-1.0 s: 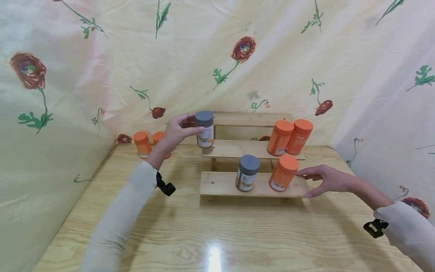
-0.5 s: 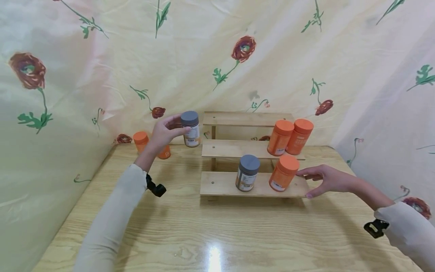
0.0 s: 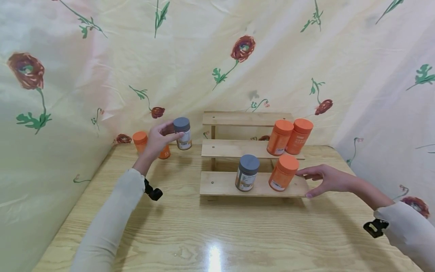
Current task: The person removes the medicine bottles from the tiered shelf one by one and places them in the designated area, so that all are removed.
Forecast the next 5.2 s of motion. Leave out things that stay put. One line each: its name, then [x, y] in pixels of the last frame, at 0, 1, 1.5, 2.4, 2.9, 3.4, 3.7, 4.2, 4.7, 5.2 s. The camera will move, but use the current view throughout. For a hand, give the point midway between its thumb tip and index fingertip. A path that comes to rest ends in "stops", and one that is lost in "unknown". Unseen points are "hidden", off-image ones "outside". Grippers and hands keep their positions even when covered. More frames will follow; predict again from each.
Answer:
gray-lidded medicine bottle: [183, 134] [179, 145] stops
left hand: [188, 127] [185, 138] [184, 141] [183, 142] [182, 142] [182, 138] [183, 134] [191, 123] [217, 120] [239, 118]

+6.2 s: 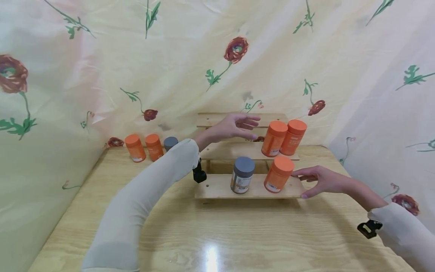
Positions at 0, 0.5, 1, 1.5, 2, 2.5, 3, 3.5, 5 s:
orange medicine bottle: [275, 139] [275, 139] [275, 139] [275, 139] [274, 139] [275, 139] [271, 139] [263, 139] [229, 139]
left hand: [265, 128] [271, 129] [275, 128] [280, 130] [281, 131] [282, 132] [279, 132] [271, 132] [235, 130]

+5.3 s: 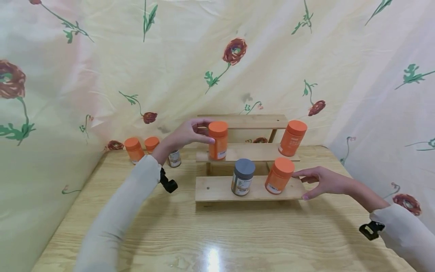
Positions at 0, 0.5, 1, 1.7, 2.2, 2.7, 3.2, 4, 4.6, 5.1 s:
orange medicine bottle: [217, 141] [200, 141] [180, 145] [170, 154] [166, 162] [166, 167] stops
left hand: [223, 133] [204, 132] [185, 137] [174, 148] [171, 155] [171, 160] stops

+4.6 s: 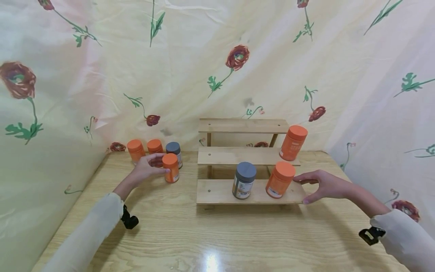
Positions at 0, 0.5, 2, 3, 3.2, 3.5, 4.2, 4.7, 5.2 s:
left hand: [175, 163] [176, 162] [170, 153] [188, 136] [197, 132] [216, 126] [264, 121] [288, 122] [294, 124]

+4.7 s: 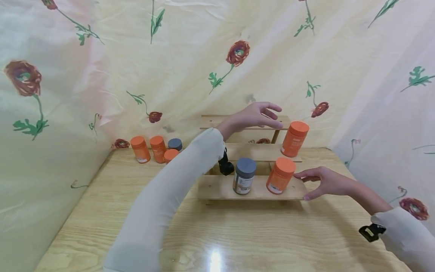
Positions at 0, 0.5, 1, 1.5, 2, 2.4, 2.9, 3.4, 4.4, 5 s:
orange medicine bottle: [295, 139] [295, 139] [295, 139] [295, 139] [295, 139] [295, 139] [289, 139] [277, 137] [253, 132] [230, 131]
left hand: [288, 119] [295, 120] [302, 123] [304, 124] [308, 127] [308, 129] [301, 127] [289, 125] [265, 118] [241, 116]

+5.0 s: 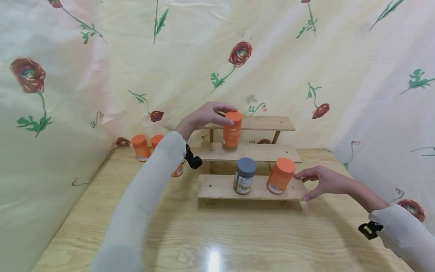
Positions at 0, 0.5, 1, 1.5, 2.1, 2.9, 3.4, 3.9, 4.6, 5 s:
orange medicine bottle: [232, 131] [216, 133] [198, 134] [179, 137] [159, 142] [152, 148] [154, 155] [155, 159] stops
left hand: [242, 117] [226, 120] [206, 122] [185, 125] [166, 128] [158, 137] [161, 144] [164, 148] stops

